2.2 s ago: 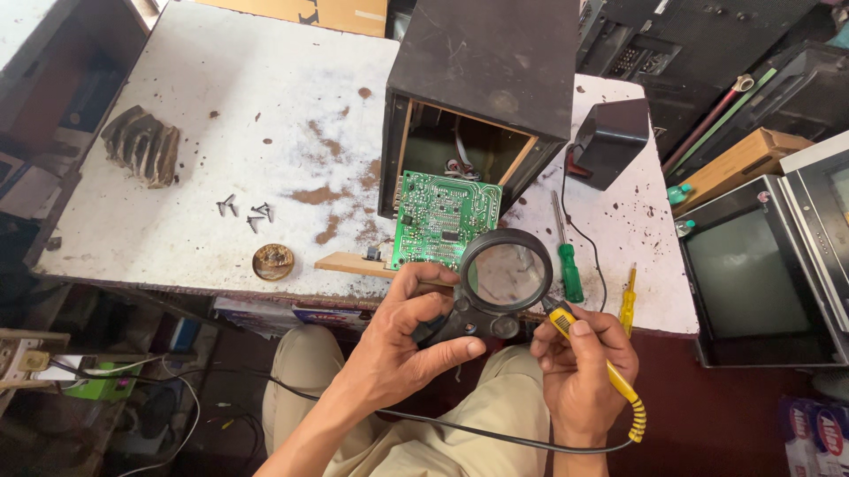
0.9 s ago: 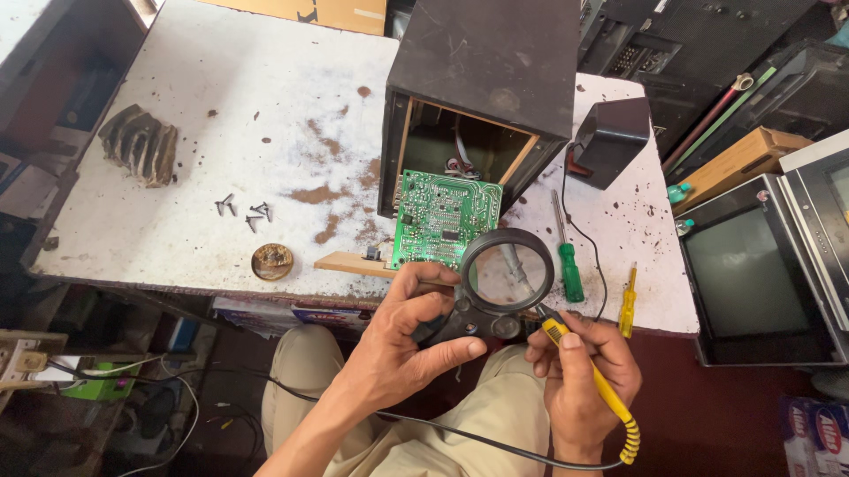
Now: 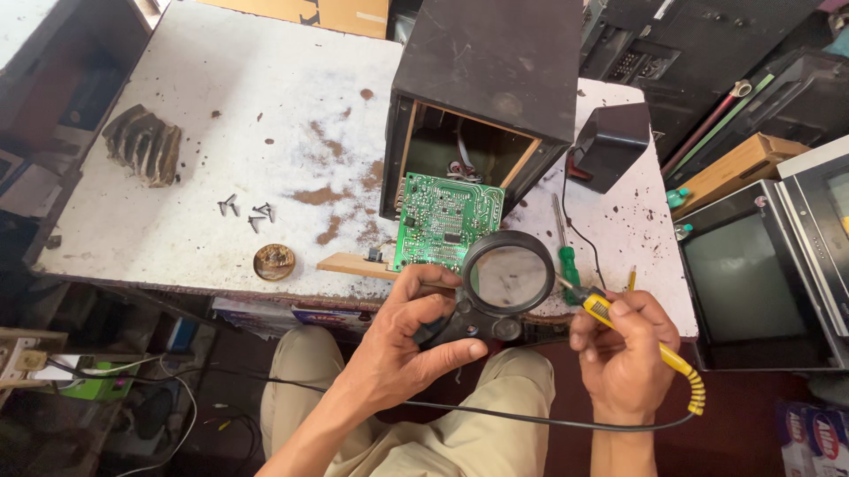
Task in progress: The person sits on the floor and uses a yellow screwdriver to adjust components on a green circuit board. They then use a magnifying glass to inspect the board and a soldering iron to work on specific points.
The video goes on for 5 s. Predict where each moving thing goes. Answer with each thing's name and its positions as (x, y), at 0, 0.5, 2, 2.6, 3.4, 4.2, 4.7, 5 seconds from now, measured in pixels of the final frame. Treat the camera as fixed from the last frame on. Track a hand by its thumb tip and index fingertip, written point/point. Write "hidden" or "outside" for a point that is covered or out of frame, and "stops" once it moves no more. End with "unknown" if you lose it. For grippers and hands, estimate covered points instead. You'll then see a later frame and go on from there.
yellow soldering iron: (624, 326) (618, 317) (625, 311) (624, 306) (630, 325) (624, 305) (636, 280) (639, 275)
right hand: (622, 306)/(605, 303) (614, 296)/(596, 291) (620, 291)/(602, 286) (616, 284)/(601, 286) (626, 303)/(610, 298) (616, 289)/(598, 280) (622, 266)/(604, 261) (622, 257)/(606, 261)

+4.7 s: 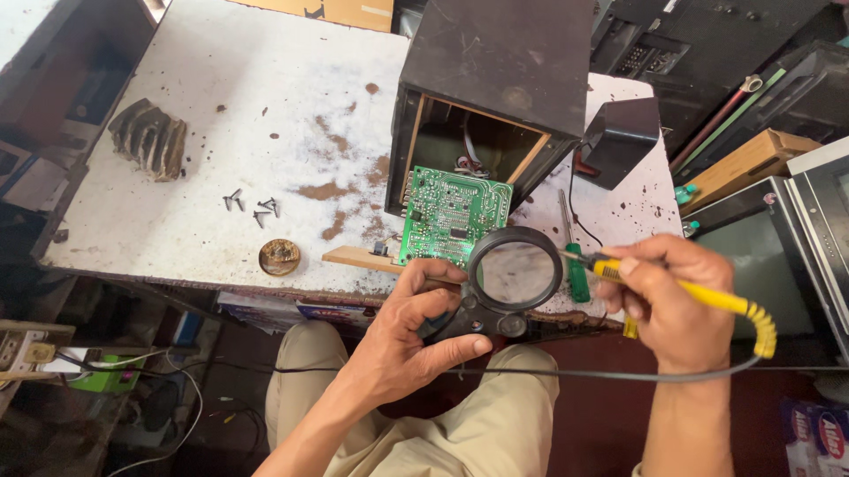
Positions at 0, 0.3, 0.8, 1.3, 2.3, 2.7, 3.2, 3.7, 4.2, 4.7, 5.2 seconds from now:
yellow soldering iron: (645, 278) (648, 273) (643, 317) (610, 331) (631, 316) (656, 208) (700, 258) (600, 356) (591, 342) (591, 340) (603, 338)
right hand: (630, 264)/(611, 258) (630, 255)/(614, 259) (630, 295)/(615, 286) (605, 311)/(592, 304) (618, 297)/(602, 282) (636, 211)/(613, 203) (682, 246)/(662, 239) (588, 337)/(591, 323) (580, 325)/(580, 309) (588, 320)/(581, 306) (604, 317)/(588, 308)

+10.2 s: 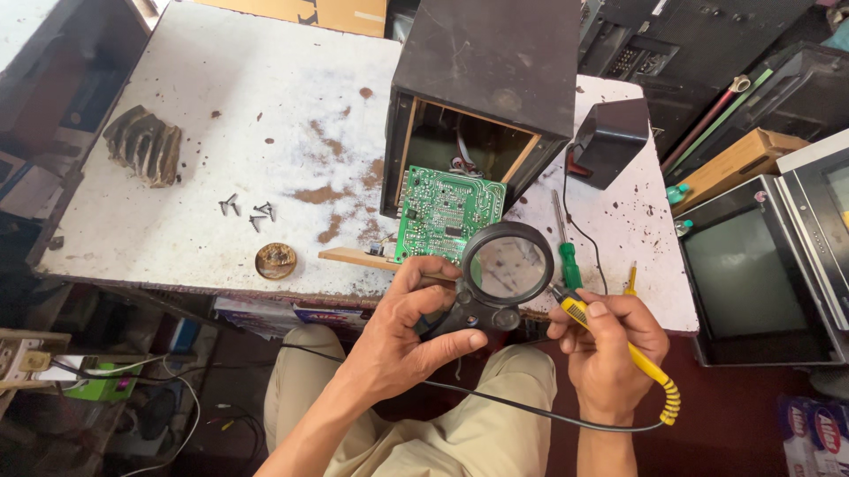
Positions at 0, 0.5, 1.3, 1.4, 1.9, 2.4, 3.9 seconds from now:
yellow soldering iron: (602, 331) (584, 344) (585, 340) (585, 340) (582, 342) (580, 344) (600, 335)
right hand: (598, 307)/(585, 300) (572, 318)/(566, 307) (576, 316)/(571, 307) (576, 316)/(571, 307) (572, 316)/(567, 307) (569, 318)/(567, 306) (598, 311)/(586, 304)

